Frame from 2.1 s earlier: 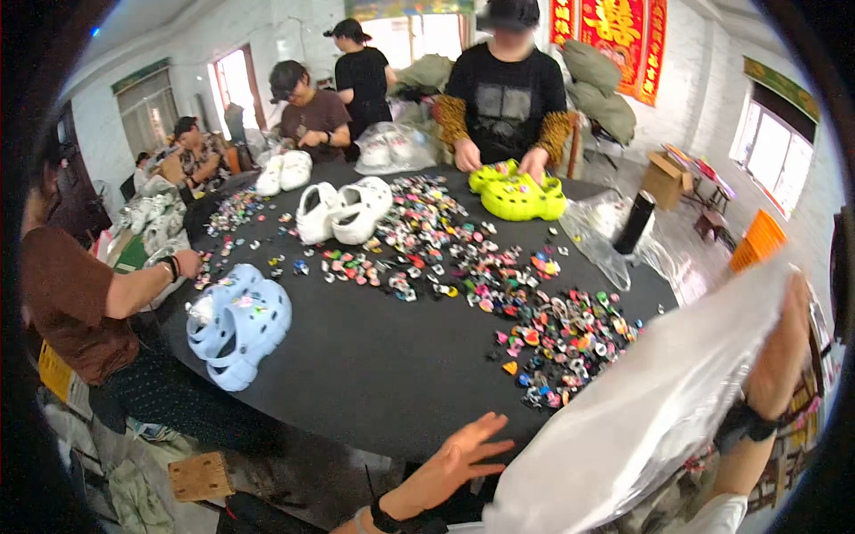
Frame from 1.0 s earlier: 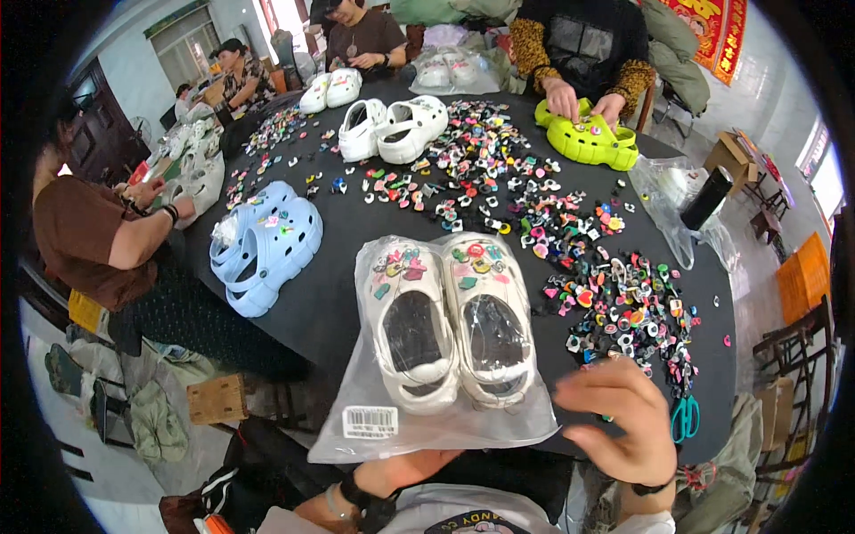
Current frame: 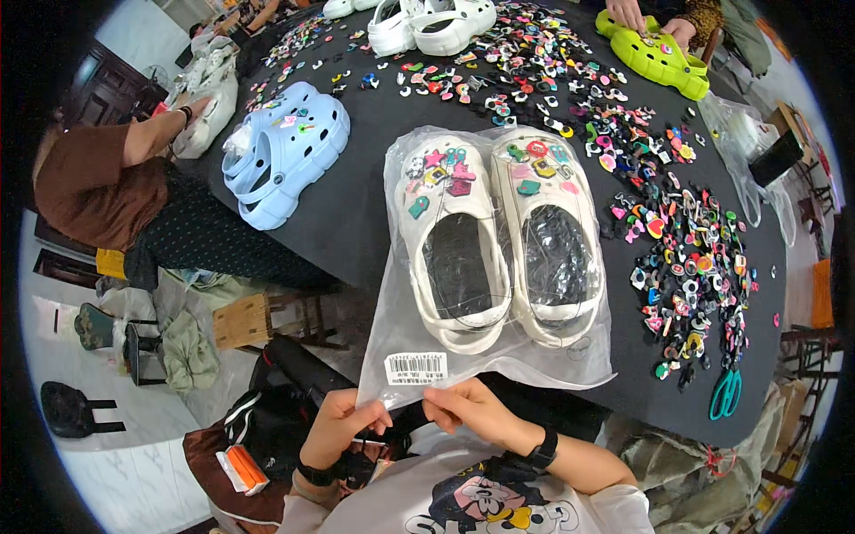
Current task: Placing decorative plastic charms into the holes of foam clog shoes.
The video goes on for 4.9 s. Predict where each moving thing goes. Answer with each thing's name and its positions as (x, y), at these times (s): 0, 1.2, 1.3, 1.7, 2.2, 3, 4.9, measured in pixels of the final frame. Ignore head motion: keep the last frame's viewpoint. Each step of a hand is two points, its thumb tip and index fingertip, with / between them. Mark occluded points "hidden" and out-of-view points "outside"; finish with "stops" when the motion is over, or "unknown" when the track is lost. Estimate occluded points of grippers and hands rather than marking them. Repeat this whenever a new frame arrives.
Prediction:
clear plastic bag with barcode label: (492, 270) (491, 271) (494, 272) (501, 266) (493, 330) (395, 270) (346, 454)
white clog with pink star charm: (452, 243) (452, 243) (452, 243) (443, 229) (444, 355) (467, 439) (428, 245)
white clog with round red charm: (549, 238) (549, 238) (549, 238) (550, 216) (544, 290) (560, 356) (527, 227)
left hand: (378, 403)/(383, 421) (429, 390)/(431, 373) (422, 392)/(428, 380) (500, 415)/(519, 412) (306, 250)/(299, 206) (251, 217)/(256, 198) (367, 384)/(373, 347)
right hand: (426, 391)/(429, 422) (481, 457)/(481, 415) (476, 442)/(479, 392) (467, 295)/(482, 255) (529, 388)/(508, 370) (569, 471)/(546, 461) (386, 468)/(382, 458)

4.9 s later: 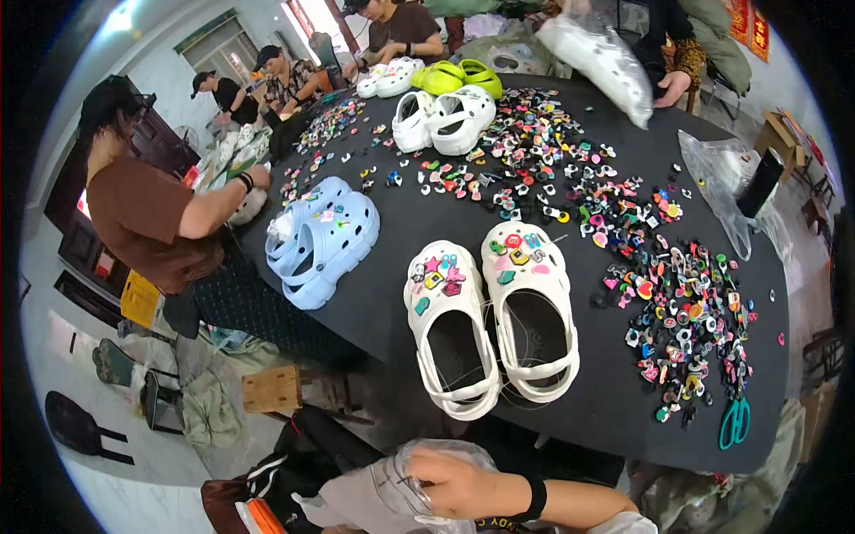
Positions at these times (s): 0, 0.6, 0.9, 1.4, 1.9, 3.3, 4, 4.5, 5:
clear plastic bag with barcode label: (381, 494) (393, 457) (365, 463) (468, 460) (465, 328) (452, 341) (461, 341) stops
thin clear plastic tie string: (524, 363) (524, 363) (524, 363) (524, 363) (524, 363) (524, 363) (524, 363) (524, 363) (485, 272)
left hand: (402, 439)/(408, 410) (391, 455)/(399, 428) (342, 449)/(352, 432) (451, 464)/(447, 453) (428, 405)/(420, 367) (460, 410)/(468, 396) (451, 401)/(453, 389) (468, 321)/(469, 291) (489, 282)/(489, 282)
right hand: (416, 503)/(413, 494) (442, 504)/(435, 487) (449, 520)/(454, 460) (466, 503)/(456, 451) (513, 344)/(464, 322) (466, 382)/(449, 355) (522, 418)/(485, 382) (740, 421)/(749, 402) (737, 432)/(755, 411)

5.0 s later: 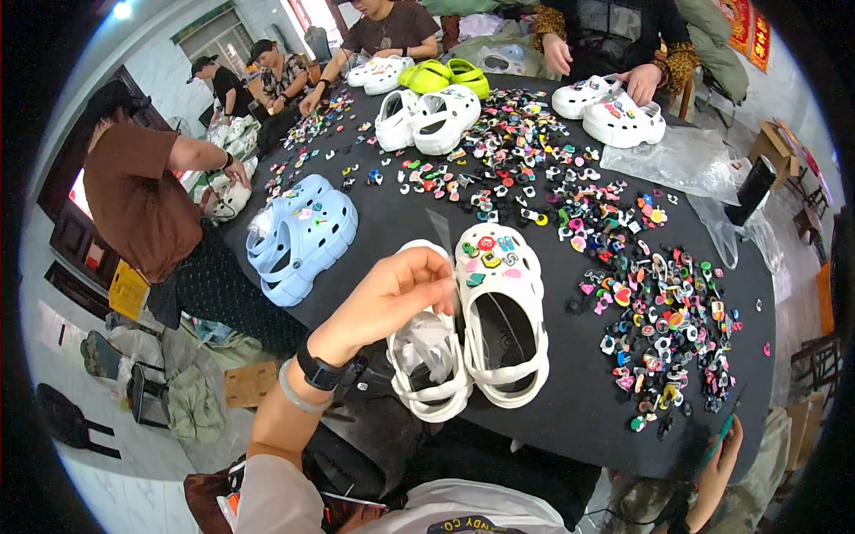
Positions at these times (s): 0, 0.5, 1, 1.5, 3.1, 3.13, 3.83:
teal-handled scissors: (723, 434) (553, 475) (474, 425) (480, 422) (574, 455) (574, 456) (469, 452)
thin clear plastic tie string: (452, 274) (438, 282) (396, 315) (378, 325) (381, 381) (374, 389) (346, 428)
left hand: (452, 284)/(453, 285) (442, 303)/(444, 294) (400, 319)/(406, 308) (401, 323)/(405, 316) (393, 381)/(391, 374) (410, 379)/(408, 374) (388, 400)/(390, 393)
right hand: (718, 442)/(737, 420) (586, 493)/(526, 463) (499, 419)/(433, 417) (508, 410)/(436, 419) (600, 470)/(567, 435) (596, 475)/(562, 440) (492, 460)/(438, 450)

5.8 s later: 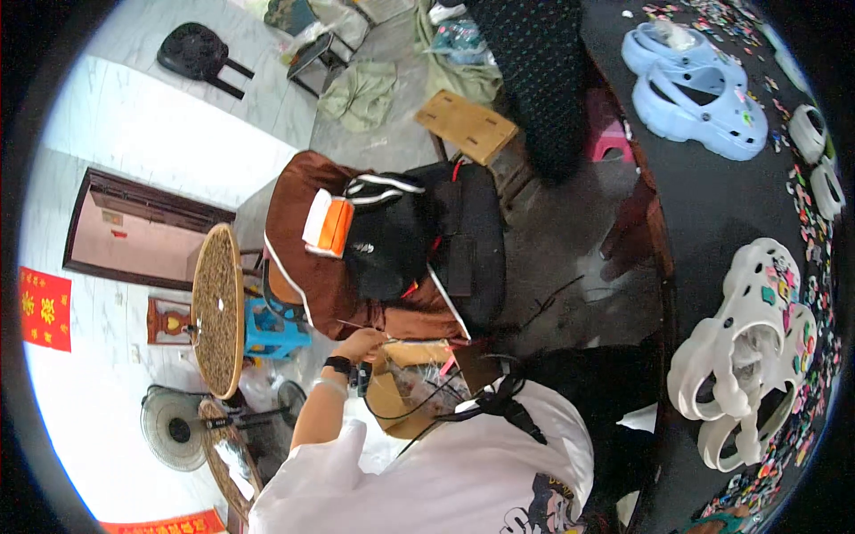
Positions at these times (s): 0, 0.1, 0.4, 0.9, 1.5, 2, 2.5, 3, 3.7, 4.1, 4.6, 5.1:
white clog with pink star charm: (741, 327) (741, 327) (741, 327) (741, 327) (741, 327) (734, 306) (739, 297) (760, 375) (792, 351) (779, 326) (773, 364) (744, 400)
white clog with round red charm: (764, 407) (764, 407) (764, 407) (764, 407) (764, 407) (764, 388) (749, 397) (707, 455) (755, 353) (755, 353) (753, 344) (747, 347)
teal-handled scissors: (721, 522) (730, 521) outside outside outside outside outside stops
left hand: (381, 337)/(380, 343) (383, 349)/(383, 354) (397, 387)/(395, 380) (393, 364)/(390, 366) (700, 403)/(747, 375) (684, 437)/(727, 408) (692, 394)/(709, 400) (686, 382)/(697, 386) (795, 276)/(800, 290) (699, 359)/(722, 303) (717, 366)/(740, 290) (696, 365)/(734, 283)

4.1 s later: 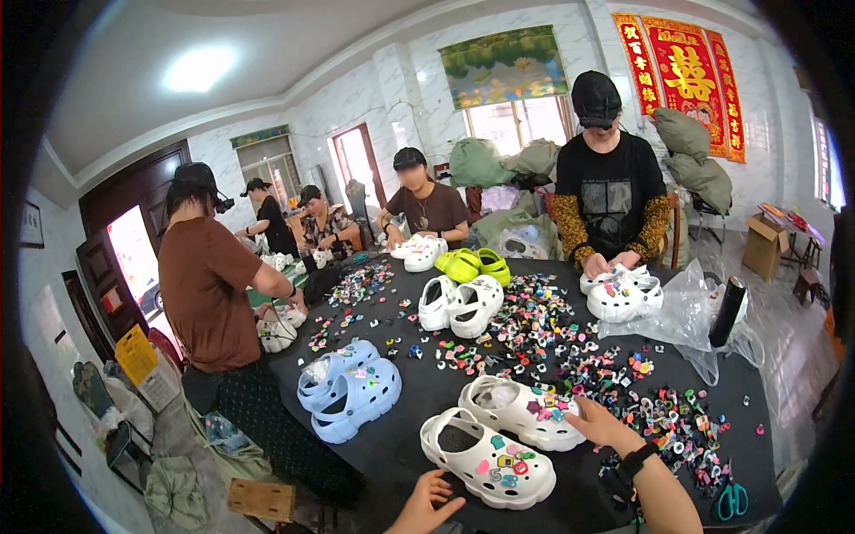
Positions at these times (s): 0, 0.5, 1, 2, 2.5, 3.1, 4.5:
white clog with pink star charm: (524, 411) (534, 430) (532, 467) (551, 475) stops
white clog with round red charm: (489, 459) (481, 460) (469, 470) (485, 470) stops
pink heart charm: (484, 467) (484, 467) (484, 467) (484, 467) (484, 467) (484, 467) (481, 449)
left hand: (463, 503)/(445, 472) (477, 492)/(454, 452) (455, 509)/(440, 458) outside/(453, 480) (463, 530)/(448, 504) (483, 521)/(469, 507) (485, 521)/(470, 504)
right hand: (566, 416)/(576, 402) (563, 459)/(580, 432) outside/(579, 485) outside/(593, 500) outside/(597, 502) outside/(594, 502) outside/(611, 493)

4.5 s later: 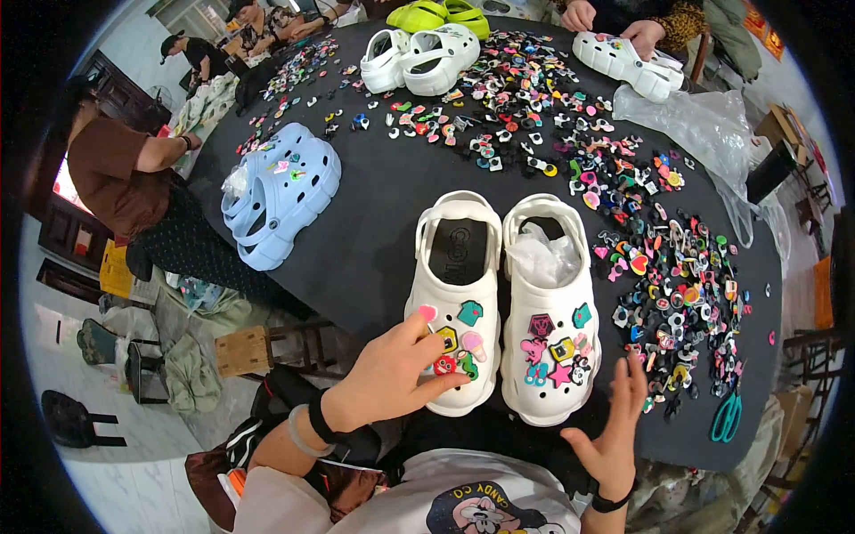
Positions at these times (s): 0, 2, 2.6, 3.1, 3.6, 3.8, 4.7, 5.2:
pink heart charm: (426, 314) (423, 306) (412, 303) (400, 301) (457, 452) (500, 479) hidden hidden
left hand: (459, 382)/(437, 353) (442, 317)/(422, 312) (427, 304)/(421, 306) (410, 287)/(413, 303) (465, 430)/(459, 419) (483, 457)/(489, 451) (383, 346)/(385, 354) (411, 336)/(400, 314)
right hand: (558, 430)/(628, 361) (468, 429)/(460, 392) (470, 425)/(458, 391) (472, 426)/(462, 387) (493, 436)/(478, 419) (499, 443)/(486, 441) (650, 361)/(655, 342) (576, 394)/(612, 344)

